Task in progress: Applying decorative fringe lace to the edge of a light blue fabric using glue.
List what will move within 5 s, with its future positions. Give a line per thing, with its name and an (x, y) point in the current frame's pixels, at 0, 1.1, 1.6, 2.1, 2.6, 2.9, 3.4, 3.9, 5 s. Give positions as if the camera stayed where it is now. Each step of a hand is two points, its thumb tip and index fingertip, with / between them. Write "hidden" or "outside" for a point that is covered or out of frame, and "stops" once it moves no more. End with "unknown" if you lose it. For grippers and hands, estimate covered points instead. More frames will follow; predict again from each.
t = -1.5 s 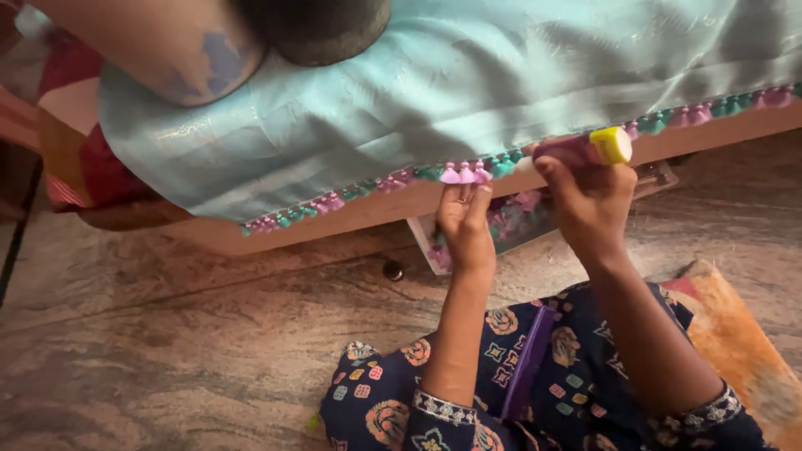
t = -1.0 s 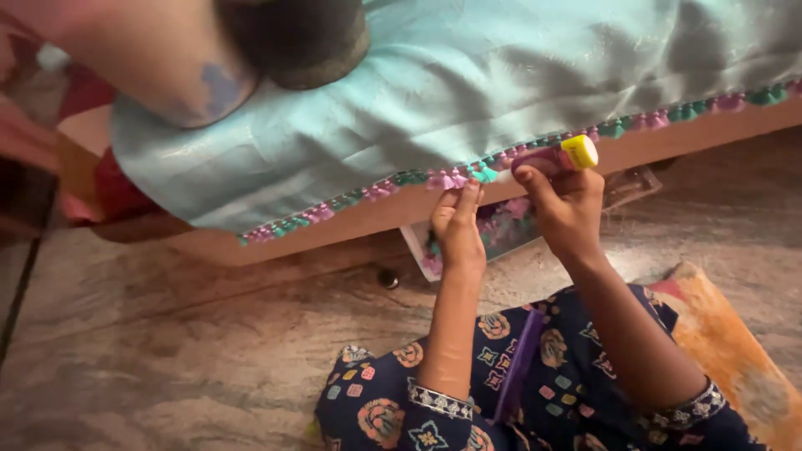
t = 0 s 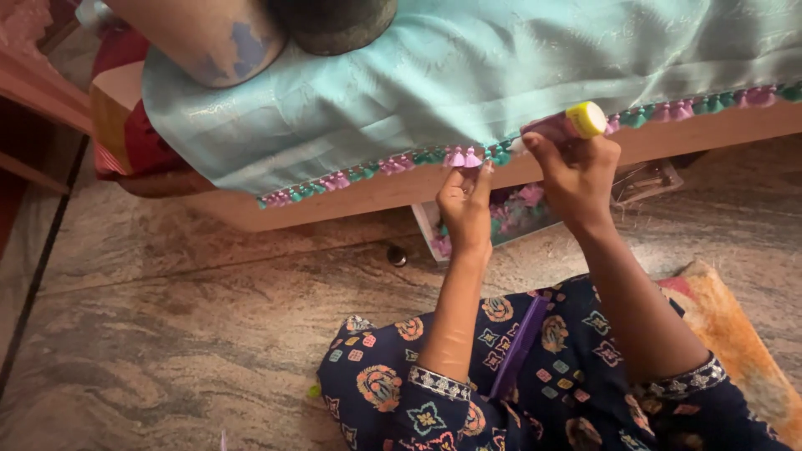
purple glue bottle with yellow end: (563, 129) (555, 135) (552, 138) (591, 129) (578, 136) (600, 138) (585, 141) (586, 142) (622, 148)
pink and teal tassel fringe lace: (479, 157) (493, 160) (496, 159) (505, 160) (509, 156) (511, 161) (514, 167) (513, 166) (521, 165)
left hand: (487, 165)/(488, 157) (502, 169)/(502, 160) (508, 169)/(507, 159) (521, 164)/(500, 145) (526, 166)/(505, 153) (527, 164)/(506, 150) (534, 171)/(513, 155) (536, 169)/(519, 154) (537, 171)/(524, 159)
right hand: (531, 136)/(533, 130) (524, 144)/(526, 138) (519, 146)/(524, 140) (557, 136)/(559, 131) (547, 143)/(550, 138) (568, 146)/(575, 143) (554, 153)/(555, 145) (553, 153)/(553, 147) (580, 155)/(586, 145)

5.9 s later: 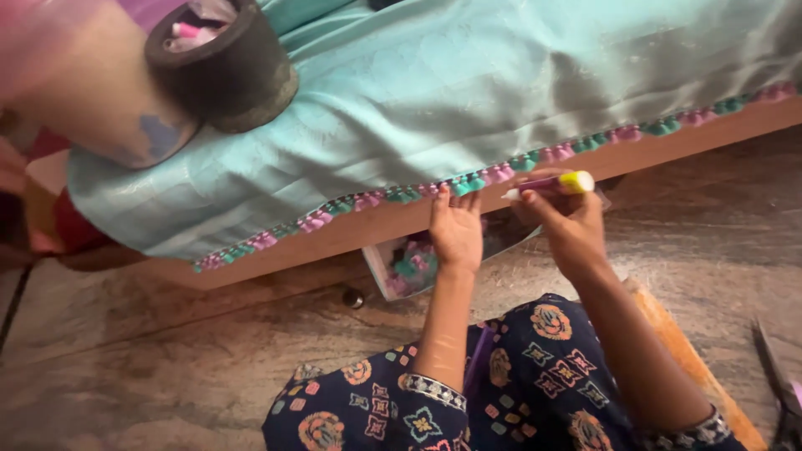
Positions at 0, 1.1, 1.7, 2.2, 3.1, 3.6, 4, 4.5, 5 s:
purple glue bottle with yellow end: (551, 187) (507, 176) (519, 176) (539, 172) (526, 178) (547, 171) (552, 176) (555, 175) (544, 181)
pink and teal tassel fringe lace: (462, 185) (452, 200) (457, 200) (462, 200) (476, 201) stops
left hand: (444, 191)/(448, 184) (464, 204)/(469, 195) (465, 205)/(472, 201) (468, 202)/(474, 199) (491, 202)/(490, 193) (490, 204)/(487, 189) (493, 203)/(493, 191) stops
right hand: (529, 196)/(533, 175) (480, 188)/(478, 179) (492, 189)/(493, 179) (508, 183)/(508, 178) (500, 188)/(500, 179) (517, 181)/(523, 174) (520, 184)/(522, 175) (525, 182)/(530, 174) (512, 188)/(514, 176)

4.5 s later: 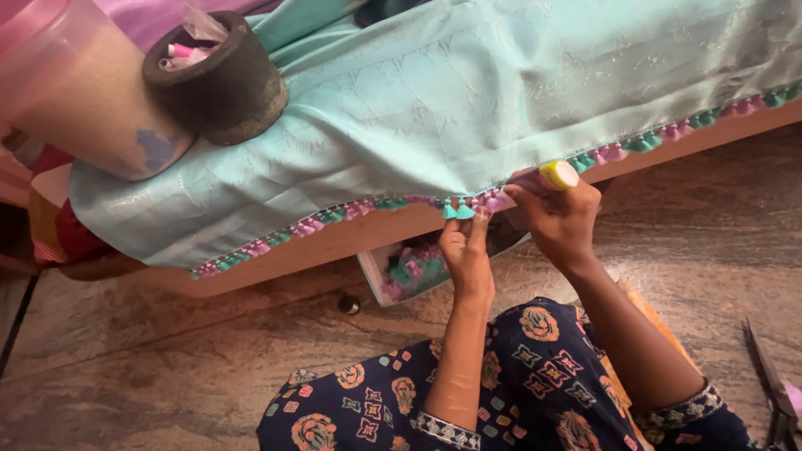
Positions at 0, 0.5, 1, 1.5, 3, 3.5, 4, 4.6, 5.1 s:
purple glue bottle with yellow end: (541, 180) (530, 187) (541, 181) (567, 177) (532, 191) (550, 176) (571, 172) (595, 167) (568, 172)
pink and teal tassel fringe lace: (470, 207) (470, 206) (469, 207) (471, 207) (480, 198) (483, 199) (485, 200) (487, 193) (492, 197)
left hand: (482, 212)/(480, 198) (485, 209)/(484, 200) (481, 210)/(482, 199) (481, 211)/(480, 201) (502, 200)/(505, 220) (505, 204)/(503, 194) (506, 202)/(505, 196) (514, 198)/(512, 206) (520, 198)/(512, 184)
right hand: (512, 188)/(516, 180) (498, 194)/(500, 182) (505, 189)/(507, 180) (533, 180)/(534, 175) (501, 193)/(509, 181) (520, 186)/(521, 179) (540, 179)/(543, 173) (558, 172)/(561, 163) (535, 181)/(537, 172)

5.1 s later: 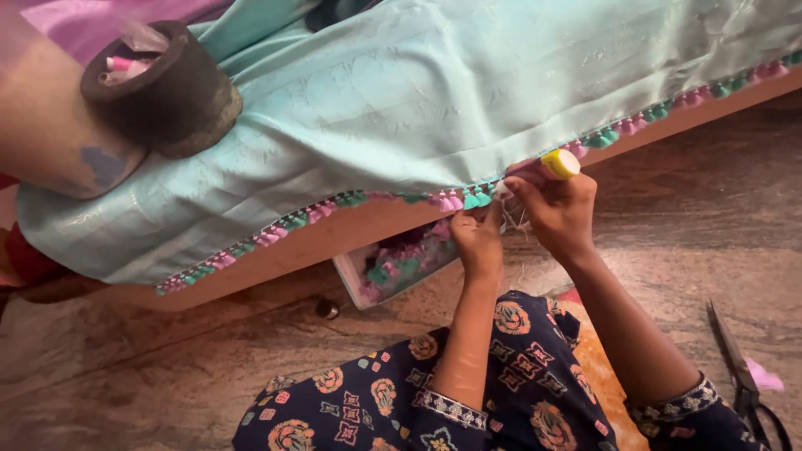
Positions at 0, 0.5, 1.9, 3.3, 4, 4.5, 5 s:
purple glue bottle with yellow end: (543, 170) (541, 169) (572, 165) (556, 179) (627, 164) (611, 158) (592, 152)
pink and teal tassel fringe lace: (471, 198) (471, 198) (487, 196) (489, 193) (500, 183) stops
left hand: (499, 198)/(490, 184) (500, 194)/(493, 182) (511, 196)/(506, 189) (517, 194)/(512, 185) (512, 182)/(499, 185) (527, 185)/(516, 175) (530, 186)/(513, 176)
right hand: (512, 181)/(513, 172) (512, 179)/(511, 171) (542, 171)/(544, 164) (526, 179)/(536, 171) (594, 162)/(601, 153) (579, 162)/(580, 154) (556, 161)/(558, 153)

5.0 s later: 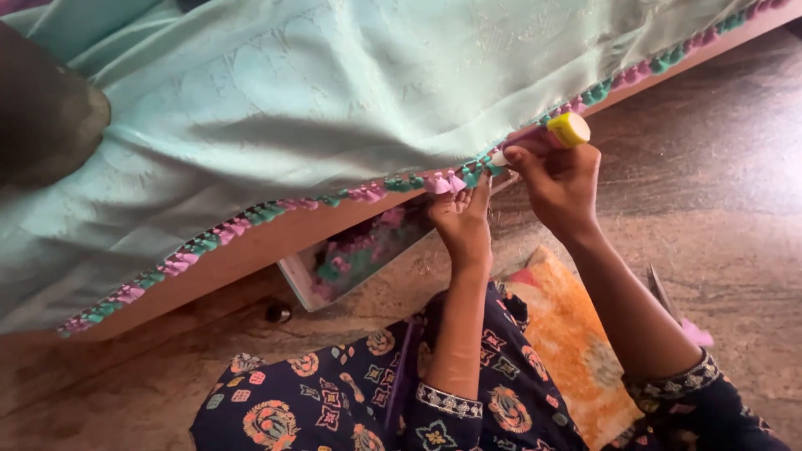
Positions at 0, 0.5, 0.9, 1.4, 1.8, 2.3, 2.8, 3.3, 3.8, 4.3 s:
purple glue bottle with yellow end: (546, 139) (552, 141) (538, 149) (565, 143) (555, 155) (540, 170) (550, 174) (607, 166) (644, 147) (626, 141)
pink and teal tassel fringe lace: (461, 177) (467, 176) (467, 175) (473, 174) (475, 186) (479, 187) (480, 188) (491, 182) (522, 174) (525, 171)
left hand: (487, 176)/(470, 167) (488, 178)/(480, 171) (491, 179)/(481, 165) (493, 180)/(482, 168) (492, 188)/(487, 188) (498, 188)/(494, 178) (498, 189)/(498, 184) (505, 184)/(496, 180) (540, 167)/(526, 158) (533, 167)/(543, 162)
right hand: (512, 150)/(513, 142) (514, 152)/(517, 141) (501, 160)/(505, 151) (524, 153)/(530, 140) (521, 167)/(521, 156) (504, 176)/(512, 159) (511, 181)/(520, 165) (564, 173)/(571, 155) (609, 153)/(610, 144) (589, 148)/(593, 137)

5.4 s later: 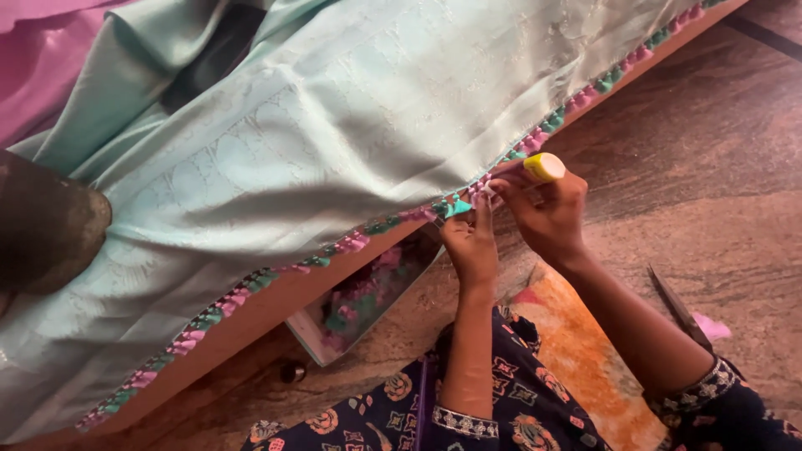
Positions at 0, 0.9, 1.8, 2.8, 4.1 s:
purple glue bottle with yellow end: (526, 174) (547, 169) (597, 156) (576, 162) (571, 161)
pink and teal tassel fringe lace: (466, 200) (475, 195) (509, 192) stops
left hand: (484, 197)/(488, 193) (492, 191)/(499, 196) (532, 186)/(519, 177) (536, 179)/(527, 175) (515, 190)/(520, 183)
right hand: (495, 181)/(499, 171) (513, 178)/(516, 165) (564, 162)/(566, 152) (543, 169)/(546, 156) (539, 168)/(542, 158)

